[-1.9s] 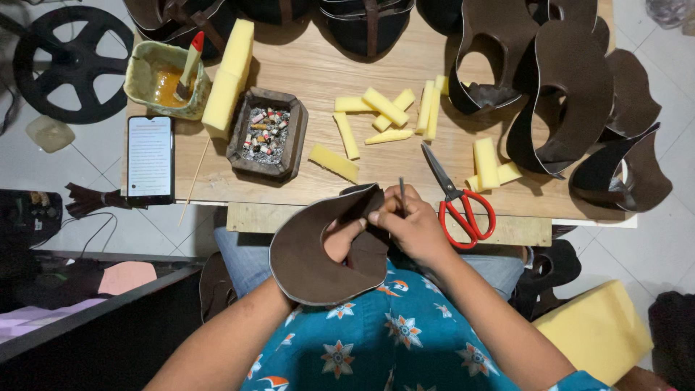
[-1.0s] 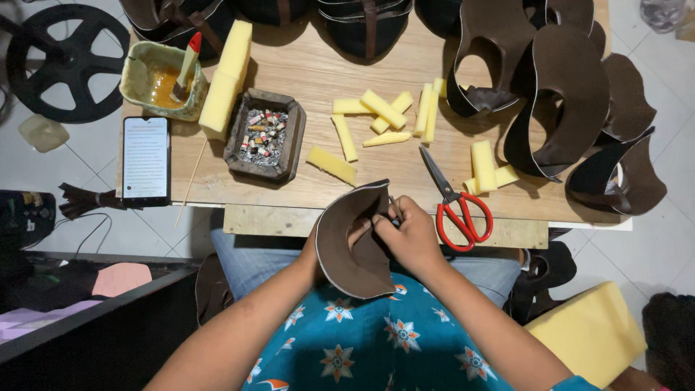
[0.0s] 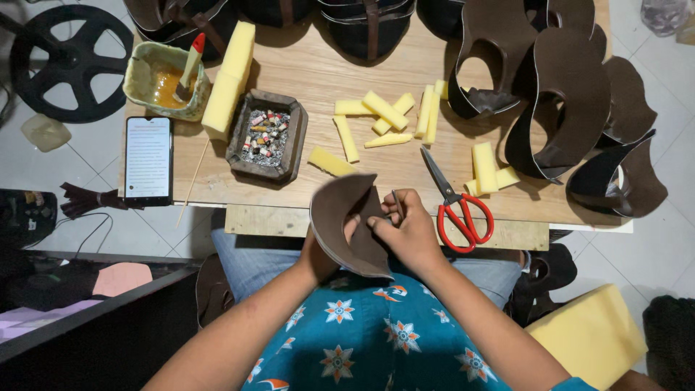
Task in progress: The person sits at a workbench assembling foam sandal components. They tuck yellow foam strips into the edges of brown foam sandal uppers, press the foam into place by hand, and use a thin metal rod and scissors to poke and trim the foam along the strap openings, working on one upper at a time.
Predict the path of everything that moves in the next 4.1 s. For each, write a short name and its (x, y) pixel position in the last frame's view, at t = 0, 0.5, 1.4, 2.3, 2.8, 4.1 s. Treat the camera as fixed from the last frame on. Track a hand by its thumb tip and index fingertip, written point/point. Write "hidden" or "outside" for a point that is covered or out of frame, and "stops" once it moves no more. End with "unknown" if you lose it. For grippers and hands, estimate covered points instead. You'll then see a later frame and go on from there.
brown and black sandal upper: (347, 226) (309, 237) (315, 234) (334, 215) (320, 219) (324, 231)
thin metal rod: (397, 203) (387, 215) (391, 188) (386, 198) (383, 203) (393, 196)
left hand: (354, 220)/(356, 205) (374, 206)/(370, 208) (364, 213)/(363, 219) (358, 213)/(359, 194) (348, 199)/(356, 192) (371, 237)/(359, 191)
right hand: (372, 220)/(387, 204) (376, 222)/(377, 210) (375, 205)/(382, 192) (369, 216)/(378, 208) (363, 227)/(375, 216) (365, 208)/(378, 206)

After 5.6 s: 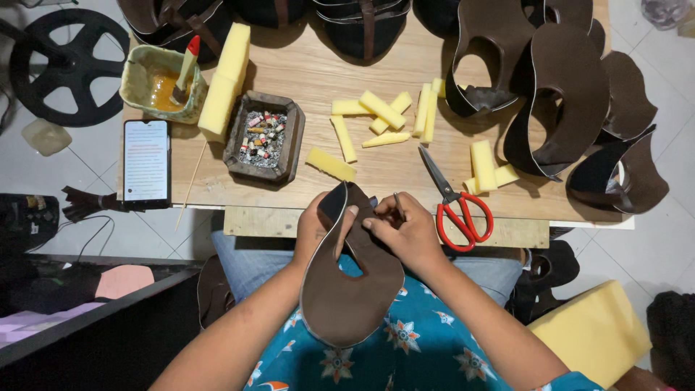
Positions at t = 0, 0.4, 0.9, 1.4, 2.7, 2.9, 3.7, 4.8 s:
brown and black sandal upper: (350, 274) (355, 277) (360, 266) (363, 257) (385, 183) (399, 199) (372, 158) (323, 215)
thin metal rod: (399, 205) (400, 203) (386, 217) (388, 218) (448, 166) hidden hidden (385, 190)
left hand: (354, 209)/(349, 206) (357, 208)/(351, 207) (357, 208)/(350, 208) (361, 217)/(356, 207) (385, 220)/(379, 184) (367, 179)/(367, 173) (338, 177)/(333, 178) (361, 215)/(370, 204)
right hand: (368, 226)/(382, 216) (370, 222)/(378, 207) (367, 232)/(372, 224) (370, 226)/(377, 214) (384, 191)/(403, 182) (379, 176)/(367, 187) (386, 174)/(390, 176) (369, 201)/(366, 194)

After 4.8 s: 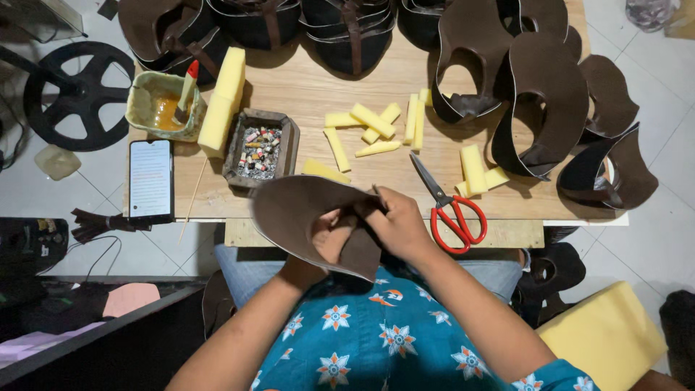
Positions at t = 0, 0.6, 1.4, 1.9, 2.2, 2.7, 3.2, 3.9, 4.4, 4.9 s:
brown and black sandal upper: (320, 223) (358, 290) (367, 267) (378, 196) (415, 154) (398, 145) outside outside stops
thin metal rod: (379, 195) (374, 206) (421, 187) (456, 179) (463, 199) (475, 232) (471, 193) (467, 148) (429, 198) (391, 248)
brown and black sandal upper: (541, 103) (541, 103) (541, 103) (541, 103) (541, 103) (541, 103) (541, 103) (541, 103) (559, 82) (380, 165)
brown and black sandal upper: (608, 97) (608, 97) (608, 97) (608, 97) (608, 97) (608, 97) (608, 97) (608, 97) (587, 103) (467, 144)
left hand: (356, 221)/(364, 210) (347, 213)/(346, 205) (302, 150)/(363, 176) (378, 177)/(389, 162) (393, 219)/(400, 200) (388, 229)/(392, 217) (331, 197)/(328, 200) (328, 203)/(324, 202) (332, 198)/(333, 192) (371, 195)/(381, 191)
right hand: (364, 207)/(361, 201) (358, 223)/(361, 218) (405, 179)/(403, 165) (425, 174)/(416, 153) (471, 179)/(472, 156) (419, 233)/(423, 227) (352, 61)/(346, 33) (452, 144)/(459, 124) (511, 145)/(528, 145) (371, 256)/(375, 247)

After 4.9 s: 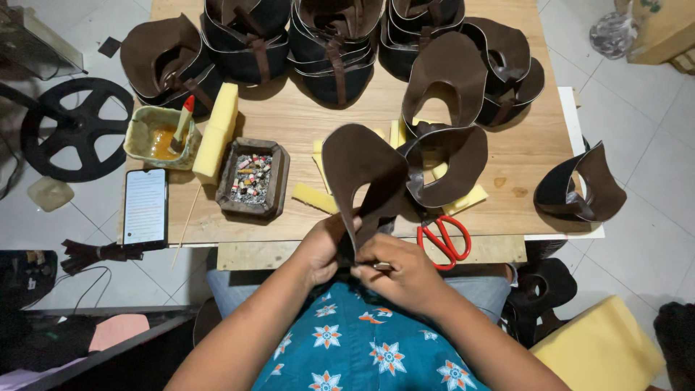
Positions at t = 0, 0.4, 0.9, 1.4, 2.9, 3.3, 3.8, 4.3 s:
thin metal rod: (380, 266) (463, 144) (515, 112) (380, 182) (369, 224) stops
red-handled scissors: (437, 232) (437, 232) (437, 232) hidden (427, 222) (408, 266) (395, 262) (396, 262)
brown and black sandal upper: (366, 187) (386, 206) (313, 202) (302, 251) (341, 214) (346, 196) (350, 200) (349, 205)
brown and black sandal upper: (447, 165) (440, 176) (485, 166) (514, 208) stops
left hand: (360, 216)/(369, 212) (359, 234)/(374, 223) (323, 225)/(330, 211) (328, 241)/(333, 209) (328, 183)/(334, 181) (336, 167)/(342, 168) (346, 177)/(352, 178) (343, 177)/(350, 176)
right hand: (360, 274)/(363, 264) (456, 162)/(453, 132) (511, 135)/(518, 107) (395, 192)/(384, 171) (437, 248)/(449, 234) (414, 295)/(407, 270) (401, 285)/(397, 274) (402, 284)/(398, 273)

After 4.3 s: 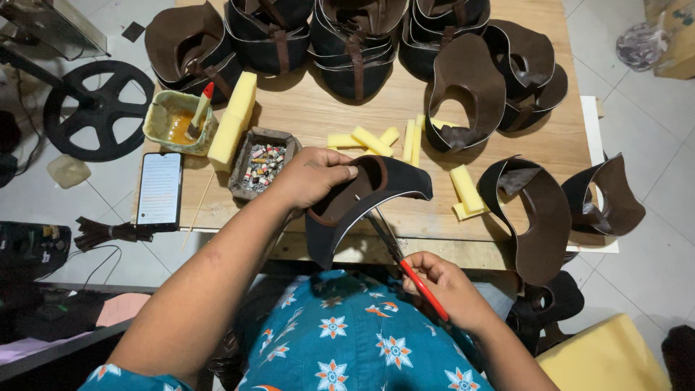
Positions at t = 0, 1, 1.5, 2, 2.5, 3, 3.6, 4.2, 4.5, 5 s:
red-handled scissors: (402, 261) (426, 228) (428, 211) stops
brown and black sandal upper: (358, 201) (299, 212) (298, 255) (295, 259) (304, 235) (314, 259) (302, 260) (324, 286) (305, 269) (302, 245)
yellow foam strip: (417, 144) (417, 144) (417, 144) (417, 144) (417, 144) (417, 144) (417, 144) (417, 144) (415, 142) (423, 165)
yellow foam strip: (408, 141) (408, 141) (408, 141) (408, 141) (408, 141) (408, 141) (408, 141) (408, 141) (407, 139) (410, 164)
left hand: (354, 172)/(362, 172) (329, 200)/(334, 185) (357, 244)/(350, 231) (375, 246)/(353, 228) (347, 236)/(340, 238) (360, 244)/(359, 243) (378, 239)/(381, 243) (351, 250)/(347, 243) (345, 247)/(340, 228) (343, 232)/(337, 216)
right hand: (407, 283)/(403, 272) (432, 256)/(444, 237) (411, 236)/(420, 220) (381, 242)/(372, 249) (386, 229)/(386, 225) (370, 227)/(375, 213) (375, 226)/(374, 202) (367, 247)/(369, 221) (400, 164)/(417, 149) (434, 184)/(434, 163)

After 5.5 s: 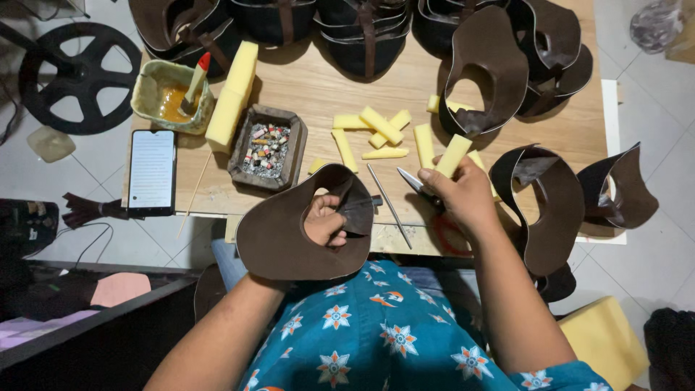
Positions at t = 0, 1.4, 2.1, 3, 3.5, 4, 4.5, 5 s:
thin metal rod: (390, 206) (390, 206) (390, 206) (390, 206) (390, 206) (390, 206) (390, 206) (378, 184)
brown and black sandal upper: (304, 226) (315, 228) (322, 253) (323, 251) (322, 212) (305, 229) (333, 227) (280, 249)
yellow foam strip: (453, 155) (349, 198) hidden hidden (360, 209) hidden hidden hidden
left hand: (346, 216)/(343, 200) (349, 229)/(351, 192) (338, 229)/(329, 222) (339, 218)/(338, 224) (340, 215)/(347, 209) (348, 220)/(355, 205) (352, 226)/(353, 209) (350, 234)/(358, 229)
right hand: (425, 175)/(433, 169) (349, 196)/(361, 199) (353, 219)/(360, 213) (347, 220)/(351, 215) (363, 219)/(363, 211) (366, 224)/(356, 226) (364, 223)/(365, 219) (380, 199)/(391, 188)

